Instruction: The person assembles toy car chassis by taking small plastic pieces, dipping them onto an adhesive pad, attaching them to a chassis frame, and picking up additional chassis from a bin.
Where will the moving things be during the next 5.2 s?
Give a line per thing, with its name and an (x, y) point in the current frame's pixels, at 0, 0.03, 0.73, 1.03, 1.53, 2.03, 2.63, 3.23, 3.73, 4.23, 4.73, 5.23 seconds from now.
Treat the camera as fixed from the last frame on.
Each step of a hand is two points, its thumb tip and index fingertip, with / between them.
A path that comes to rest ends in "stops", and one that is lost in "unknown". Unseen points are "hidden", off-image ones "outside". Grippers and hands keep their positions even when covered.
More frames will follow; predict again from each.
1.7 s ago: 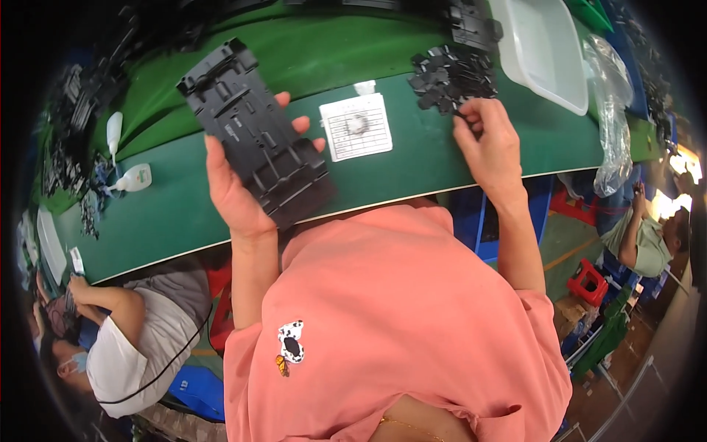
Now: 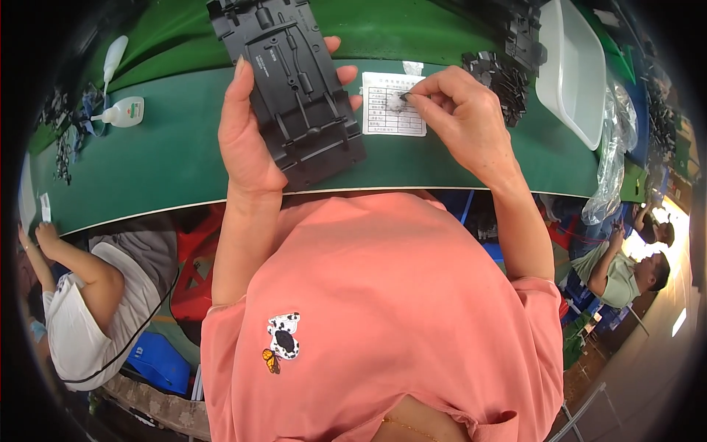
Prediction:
black toy car chassis: (292, 83) (292, 83) (287, 83) (285, 82) (284, 94) (286, 98) (283, 103) (280, 109) (251, 113) (238, 99) (260, 88) (258, 88)
small black plastic piece: (404, 97) (404, 97) (414, 105) (427, 94) (424, 103) (394, 164) (380, 171) (371, 170) (380, 169) hidden hidden hidden
right hand: (419, 101)/(421, 97) (419, 101)/(422, 96) (430, 111)/(431, 106) (444, 94)/(439, 92) (442, 103)/(433, 104) (417, 168)/(415, 163) (412, 190)/(396, 174) (406, 190)/(392, 174) (393, 179)/(386, 194) (450, 151)/(448, 146) (473, 107)/(468, 94) (466, 105)/(460, 94)

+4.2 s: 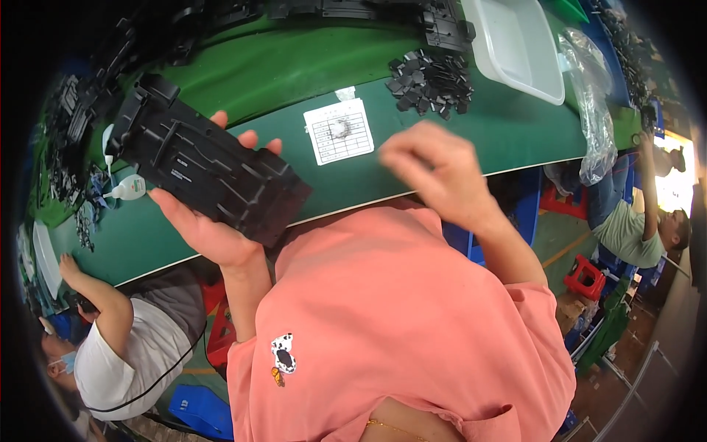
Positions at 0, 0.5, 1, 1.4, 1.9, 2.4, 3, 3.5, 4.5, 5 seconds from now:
black toy car chassis: (208, 164) (227, 150) (226, 149) (227, 148) (229, 146) (230, 145) (230, 146) (241, 142) (261, 140) (265, 143)
small black plastic piece: hidden (402, 96) (399, 105) (371, 119) (353, 122) (348, 111) (365, 112) (367, 106) (302, 215) (302, 218)
left hand: (146, 209)/(191, 120) (173, 174)/(211, 113) (174, 171)/(214, 112) unknown
right hand: (396, 157)/(394, 152) (419, 108)/(410, 98) (407, 109)/(399, 101) (381, 116)/(377, 106) (365, 118)/(365, 111) (364, 113)/(362, 109) (375, 106)/(374, 110) (383, 112)/(381, 101) (333, 209)/(305, 213) (333, 213)/(307, 215)

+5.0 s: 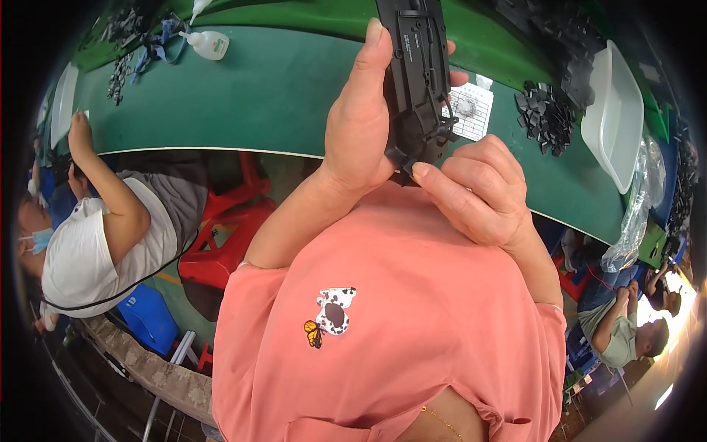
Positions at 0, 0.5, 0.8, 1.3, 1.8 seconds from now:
black toy car chassis: (418, 75) (419, 76) (388, 51) (389, 50) (374, 49)
left hand: (358, 25)/(434, 31) (353, 28)/(431, 29) (329, 35)/(393, 4) (353, 78)/(399, 14) (309, 41)/(398, 21)
right hand: (433, 178)/(424, 166) (430, 177)/(421, 164) (434, 167)/(430, 173) (423, 167)/(414, 180) (463, 160)/(465, 166)

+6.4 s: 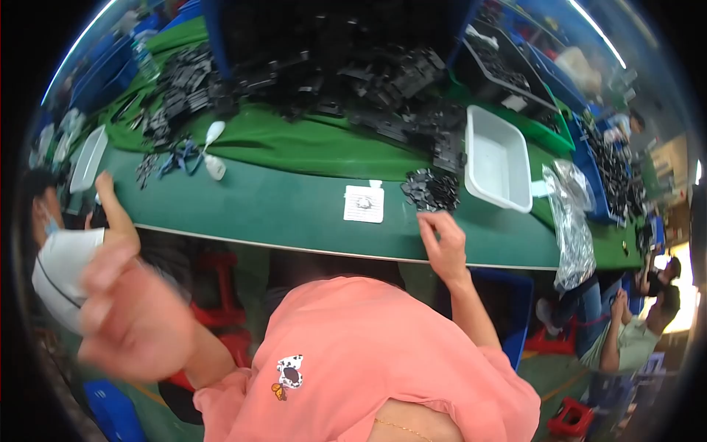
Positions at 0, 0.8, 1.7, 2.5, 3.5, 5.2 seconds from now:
black toy car chassis: (446, 118) (412, 89) (277, 196) (273, 206) stops
small black plastic piece: hidden hidden hidden (389, 195) (371, 199) (347, 210)
left hand: (108, 370)/(115, 333) (294, 194)/(311, 205) (234, 212)/(297, 193) (241, 201)/(279, 187) (244, 197)/(281, 180) (242, 195)/(279, 178)
right hand: (408, 217)/(407, 212) (438, 119)/(437, 113) (373, 149)/(364, 130) (399, 198)/(397, 193) (377, 194)/(374, 195) (359, 211)/(355, 207)

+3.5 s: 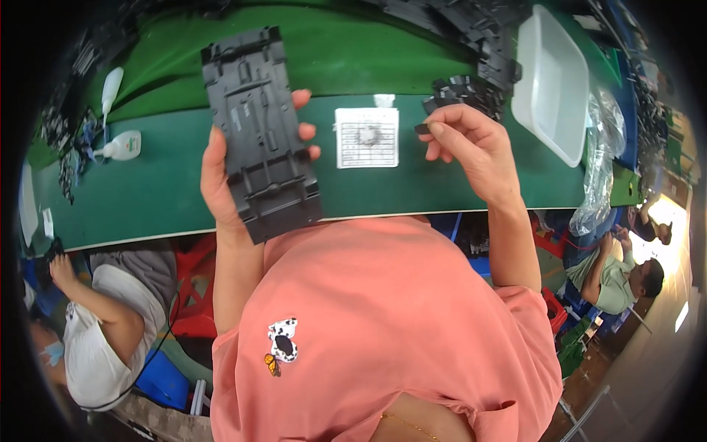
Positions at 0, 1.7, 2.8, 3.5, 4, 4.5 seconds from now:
black toy car chassis: (260, 133) (254, 137) (256, 134) (249, 149) (253, 155) (253, 156)
small black plastic piece: (422, 129) (381, 136) (384, 130) (337, 199) stops
left hand: (205, 129)/(271, 83) (201, 126)/(269, 81) (198, 122)/(277, 80) (176, 139)/(268, 78) stops
right hand: (435, 126)/(427, 123) (399, 141)/(396, 135) (406, 139)/(403, 129) (365, 202)/(347, 200) (365, 203)/(347, 200) unknown

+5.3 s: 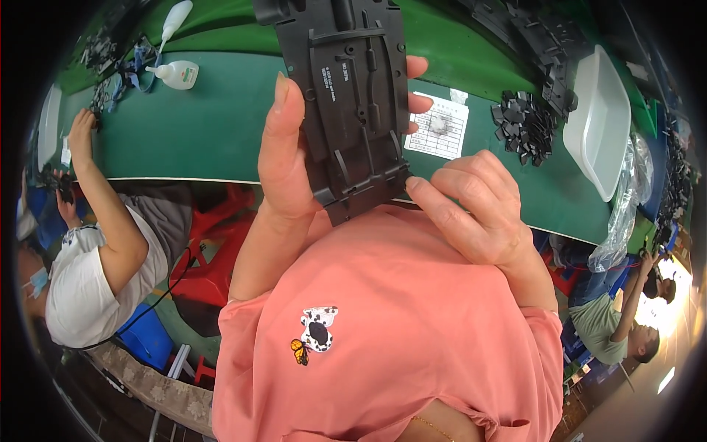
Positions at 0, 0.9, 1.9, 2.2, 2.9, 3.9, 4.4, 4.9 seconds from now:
black toy car chassis: (348, 105) (337, 107) (338, 109) (319, 111) (300, 103) (275, 142) (283, 185) (262, 190)
left hand: (259, 77)/(380, 41) (227, 90)/(363, 33) (221, 112)/(361, 42) (204, 133)/(342, 42) (180, 170)/(327, 38) (201, 271)/(344, 68) (206, 296)/(353, 98) (208, 301)/(330, 102)
right hand: (430, 205)/(417, 183) (431, 210)/(426, 191) (424, 210)/(421, 196) (424, 209)/(421, 194) (422, 208)/(426, 196) (424, 185)/(411, 203) (415, 189)/(400, 206) (409, 188)/(396, 205)

